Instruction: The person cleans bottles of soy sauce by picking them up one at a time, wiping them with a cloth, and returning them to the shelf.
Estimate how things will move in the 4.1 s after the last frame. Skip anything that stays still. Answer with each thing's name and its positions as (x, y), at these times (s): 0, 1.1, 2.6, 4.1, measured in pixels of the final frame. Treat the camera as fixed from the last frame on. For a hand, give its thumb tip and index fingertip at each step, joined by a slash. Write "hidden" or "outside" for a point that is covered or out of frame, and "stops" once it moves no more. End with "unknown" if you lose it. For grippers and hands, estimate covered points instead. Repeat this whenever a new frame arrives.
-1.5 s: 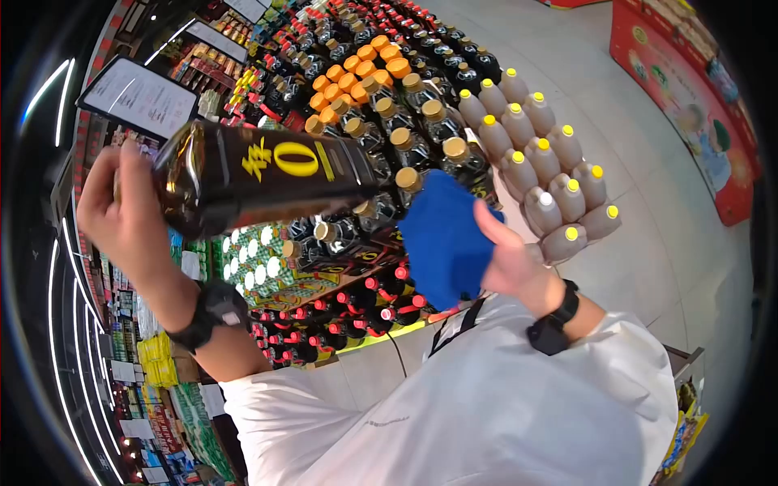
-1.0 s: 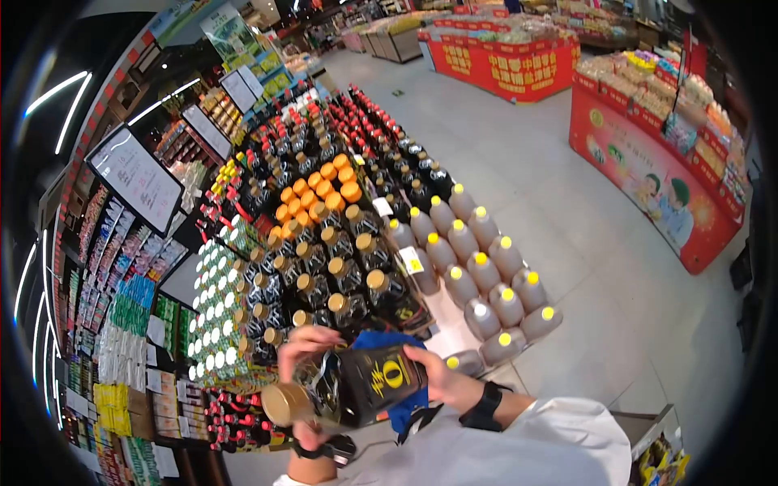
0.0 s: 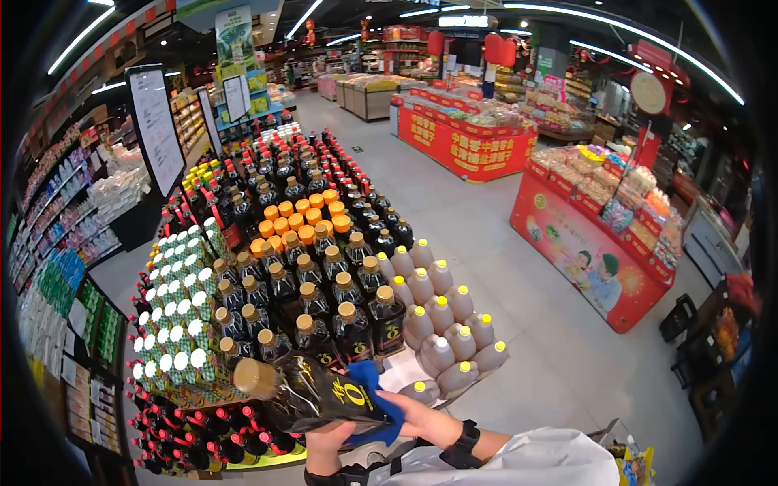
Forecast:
blue cloth: (374, 403) (387, 400) (331, 414) (420, 374)
gold-capped soy sauce bottle: (314, 392) (336, 448) (303, 420) (352, 344)
left hand: (347, 421)/(320, 376) (356, 454)/(317, 420) (348, 448)/(297, 401) (301, 315)/(297, 330)
right hand: (375, 389)/(350, 393) (397, 404)/(374, 393) (319, 437)/(310, 405) (422, 357)/(416, 359)

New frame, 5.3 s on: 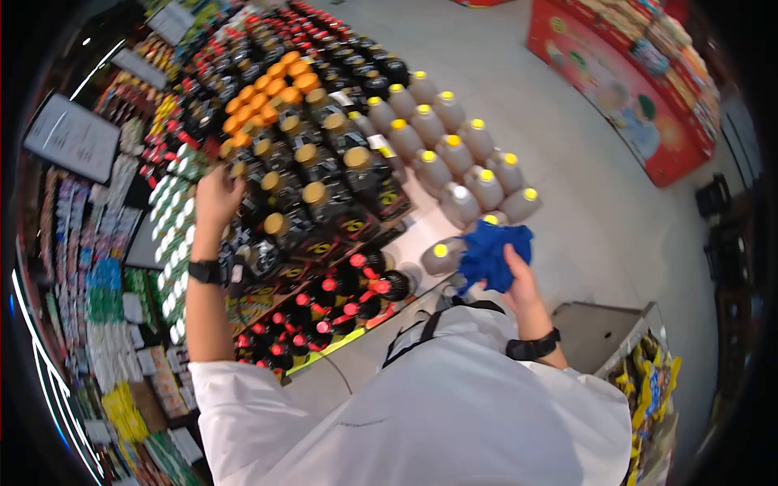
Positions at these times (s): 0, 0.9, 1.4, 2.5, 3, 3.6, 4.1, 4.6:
blue cloth: (492, 255) (463, 261) (380, 312) (311, 335) (390, 281) (411, 254) (320, 253) (340, 327)
gold-capped soy sauce bottle: hidden hidden hidden (202, 225) (245, 179) (233, 175) (91, 195) (262, 306)
left hand: (238, 178)/(226, 184) (307, 245)/(300, 235) (381, 316)/(369, 297) (280, 338)/(267, 329) (249, 166)/(235, 169) (219, 148)/(208, 159) (43, 183)/(47, 203) (261, 353)/(201, 292)
right hand: (510, 244)/(487, 239) (480, 260)/(462, 243) (397, 325)/(384, 306) (359, 359)/(346, 338) (407, 272)/(392, 257) (429, 243)/(415, 223) (346, 220)/(309, 223) (324, 270)/(300, 284)

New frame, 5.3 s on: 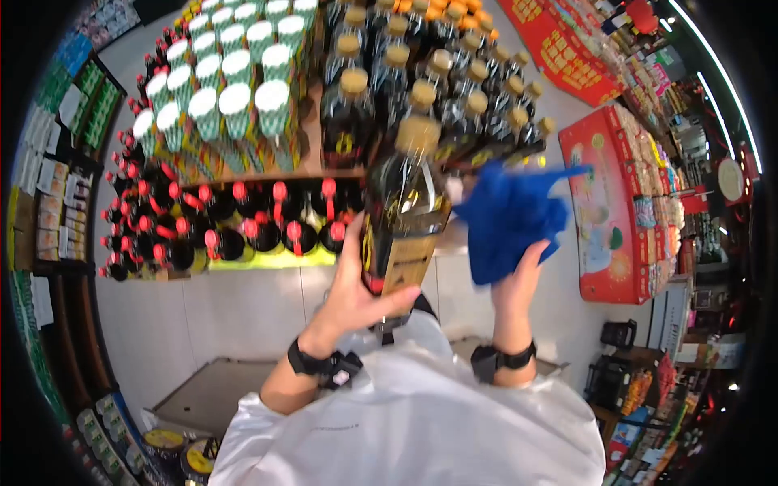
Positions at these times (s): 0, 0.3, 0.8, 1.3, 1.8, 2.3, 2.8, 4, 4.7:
blue cloth: (511, 219) (387, 222) (453, 189) (459, 246) (493, 199) (498, 195) (535, 177) (410, 309) (509, 235)
gold-capped soy sauce bottle: (404, 225) (373, 295) (407, 288) (477, 184) (499, 196) (518, 181) (512, 160) (426, 242) (552, 217)
left hand: (415, 292)/(370, 215) (400, 328)/(366, 239) (411, 324)/(401, 246) (471, 240)/(439, 181) (506, 214)/(461, 151) (513, 223)/(486, 152) (495, 221)/(470, 163) (442, 290)/(424, 206) (567, 224)/(569, 209)
right hand: (547, 240)/(524, 204) (417, 241)/(418, 184) (460, 201)/(427, 160) (455, 228)/(426, 227) (504, 200)/(473, 194) (503, 187)/(472, 188) (563, 198)/(525, 187) (458, 245)/(419, 232) (514, 207)/(479, 202)

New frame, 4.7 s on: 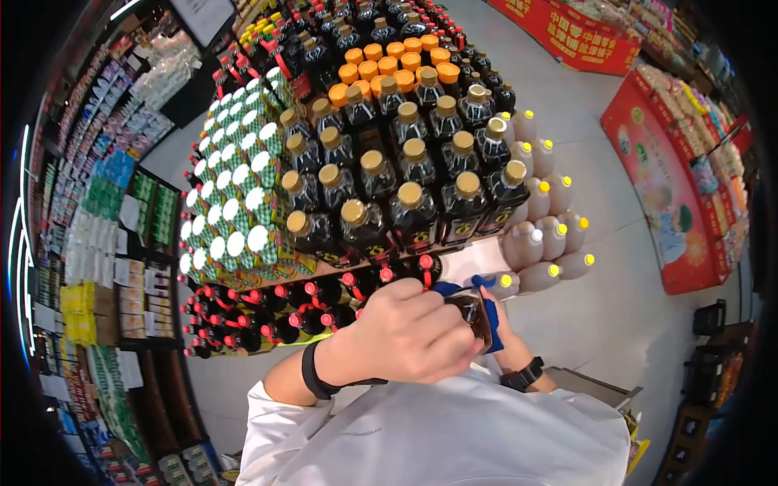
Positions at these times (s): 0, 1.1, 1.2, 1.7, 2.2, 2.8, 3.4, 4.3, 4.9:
blue cloth: (484, 313) (561, 263) (562, 263) (561, 264) (570, 277) (582, 301) (548, 243) (475, 311) (360, 459)
gold-capped soy sauce bottle: (468, 323) (381, 77) (380, 87) (376, 133) hidden hidden (376, 136) stops
gold-capped soy sauce bottle: (360, 108) (360, 108) (360, 108) (360, 108) (360, 108) (355, 98) outside (450, 347) (374, 396)
left hand: (467, 338)/(450, 331) (350, 22)/(323, 34) (353, 38)/(328, 48) (378, 117)/(354, 124) (366, 83)/(341, 76) (348, 75)/(327, 76) outside (462, 372)/(428, 320) (430, 435)/(403, 398)
right hand: (485, 283)/(448, 287) (578, 238)/(566, 237) (579, 239)/(566, 237) (582, 242)/(569, 239) (592, 262)/(579, 257) (605, 293)/(593, 286) (585, 244)/(545, 232) (452, 317)/(430, 317) outside/(392, 424)

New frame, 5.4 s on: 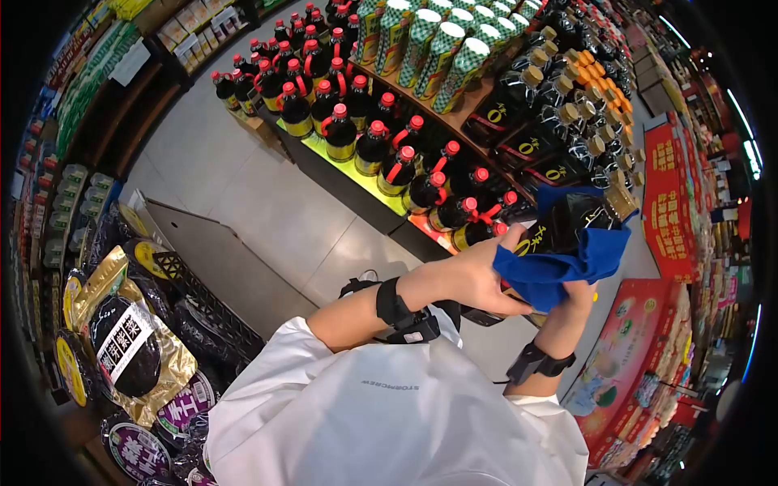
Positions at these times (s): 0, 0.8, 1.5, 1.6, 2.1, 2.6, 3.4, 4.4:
blue cloth: (565, 258) (623, 199) (625, 203) (632, 206) (564, 242) (543, 232) (584, 278) (586, 329)
gold-capped soy sauce bottle: (553, 241) (573, 215) (577, 224) (573, 223) (554, 171) (551, 191) (710, 156) (623, 84)
left hand: (523, 304)/(530, 230) (564, 262)/(566, 203) (573, 262)/(579, 213) (568, 262)/(571, 213) (568, 238)/(567, 198) (612, 180)/(610, 162) (718, 103)/(717, 103) (636, 66)/(632, 57)
right hand: (559, 273)/(580, 228) (634, 203)/(617, 160) (632, 195)/(627, 166) (641, 207)/(627, 172) (578, 222)/(549, 218) (553, 216)/(532, 202) (593, 273)/(587, 259) (596, 333)/(593, 325)

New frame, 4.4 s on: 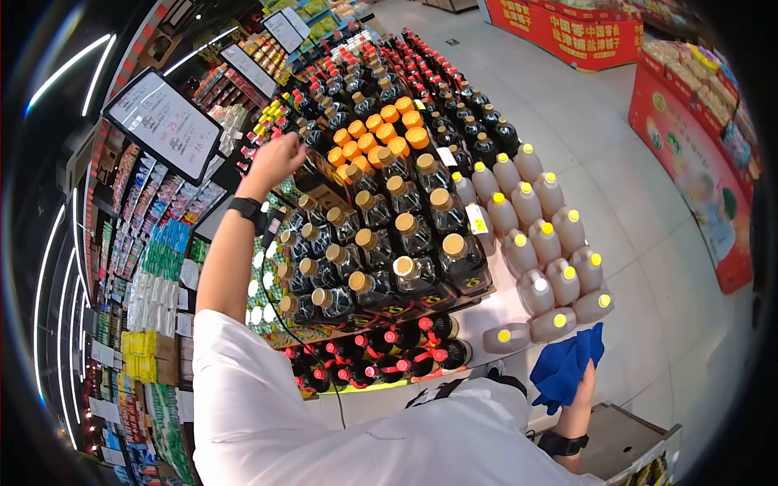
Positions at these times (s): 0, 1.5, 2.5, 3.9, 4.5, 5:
blue cloth: (565, 368) (477, 368) (454, 403) (438, 404) (422, 392) (444, 379)
left hand: (303, 148)/(293, 150) (278, 354)/(309, 333) (298, 375)/(335, 353) (385, 389)/(358, 365) (415, 424)/(403, 381) (426, 407)/(431, 388)
right hand: (585, 353)/(573, 354) (494, 350)/(475, 342) (468, 386)/(455, 371) (457, 394)/(438, 379) (428, 407)/(418, 386) (427, 405)/(445, 367)

